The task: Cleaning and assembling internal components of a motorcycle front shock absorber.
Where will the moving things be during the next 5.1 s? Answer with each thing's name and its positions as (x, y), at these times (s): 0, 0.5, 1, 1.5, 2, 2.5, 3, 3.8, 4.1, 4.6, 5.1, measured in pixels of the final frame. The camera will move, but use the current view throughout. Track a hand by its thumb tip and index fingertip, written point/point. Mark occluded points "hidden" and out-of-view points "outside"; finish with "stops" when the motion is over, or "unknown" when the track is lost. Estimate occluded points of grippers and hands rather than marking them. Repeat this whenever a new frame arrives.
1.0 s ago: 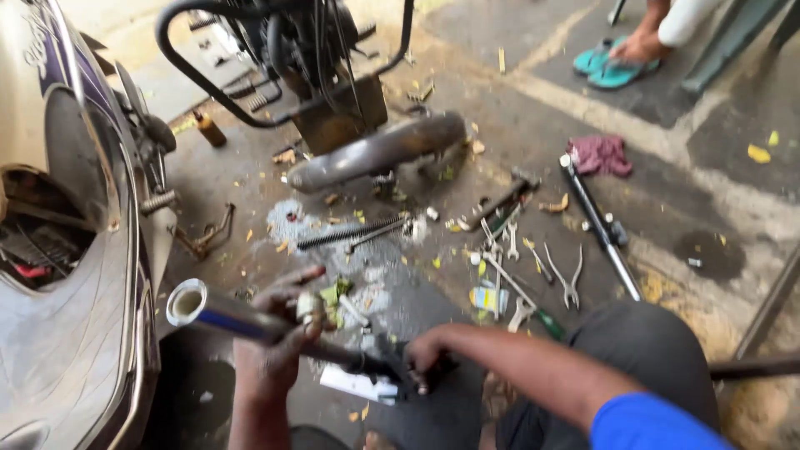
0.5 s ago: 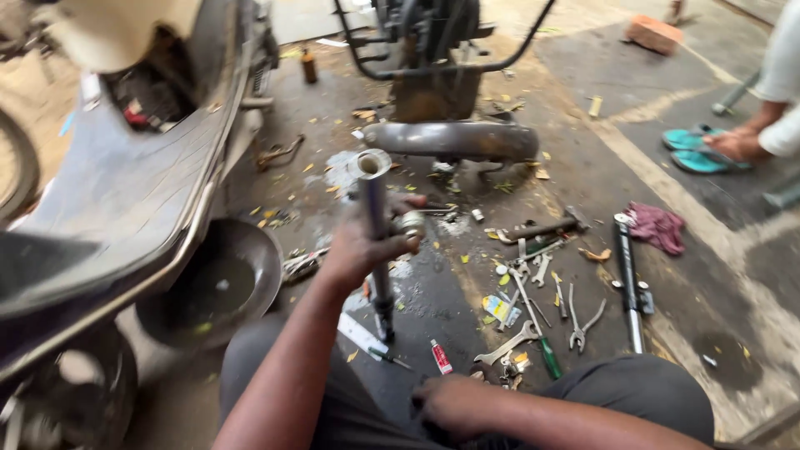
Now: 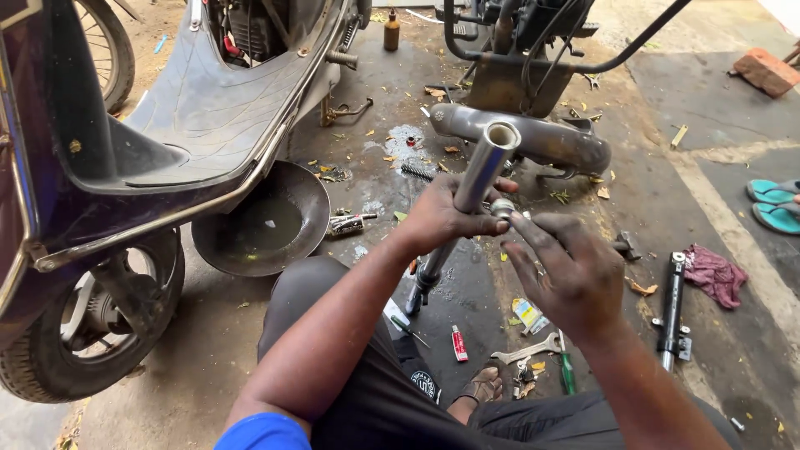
chrome and black fork shock absorber tube: (455, 222) (462, 223) (474, 221) (474, 220) (476, 222) (469, 213) (468, 220) (489, 228) (502, 212) (497, 223) (503, 216)
silver threaded fork cap: (502, 210) (521, 215) (543, 128) (545, 131) (555, 127) hidden hidden hidden hidden hidden hidden
left hand: (502, 229)/(504, 206) (508, 237)/(517, 198) (518, 240)/(526, 196) (520, 236)/(528, 205) (521, 232)/(529, 209) (527, 192)/(510, 200) (527, 229)/(538, 210) (541, 223)/(538, 194) (564, 206)/(542, 210) (529, 204)/(521, 194) (550, 189)/(538, 176)
right hand: (507, 249)/(519, 217) (513, 228)/(529, 198) (535, 156)/(548, 112) (551, 165)/(541, 112) (483, 46)/(468, 6) (451, 119)/(436, 77) (441, 142)/(412, 88) (496, 148)/(475, 108) (482, 116)/(487, 94) (507, 121)/(487, 93) (517, 118)/(495, 92)

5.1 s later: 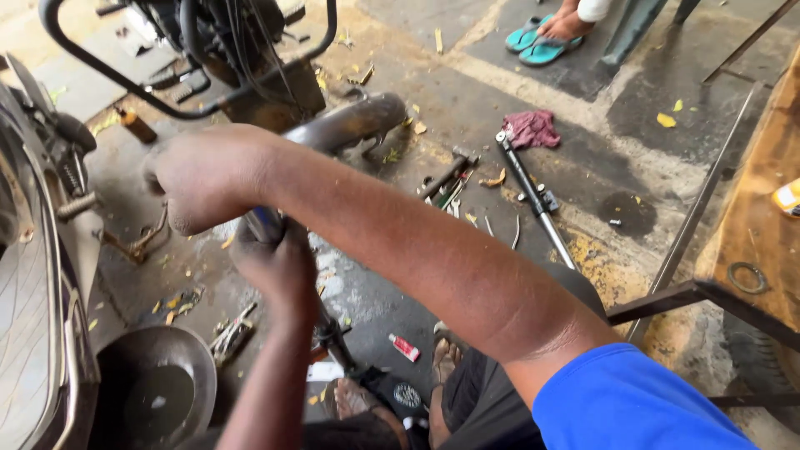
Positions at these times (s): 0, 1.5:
chrome and black fork shock absorber tube: (294, 275) (320, 326)
left hand: (315, 210)/(299, 205) (363, 301)/(356, 247)
right hand: (200, 205)/(161, 196) (252, 300)/(197, 264)

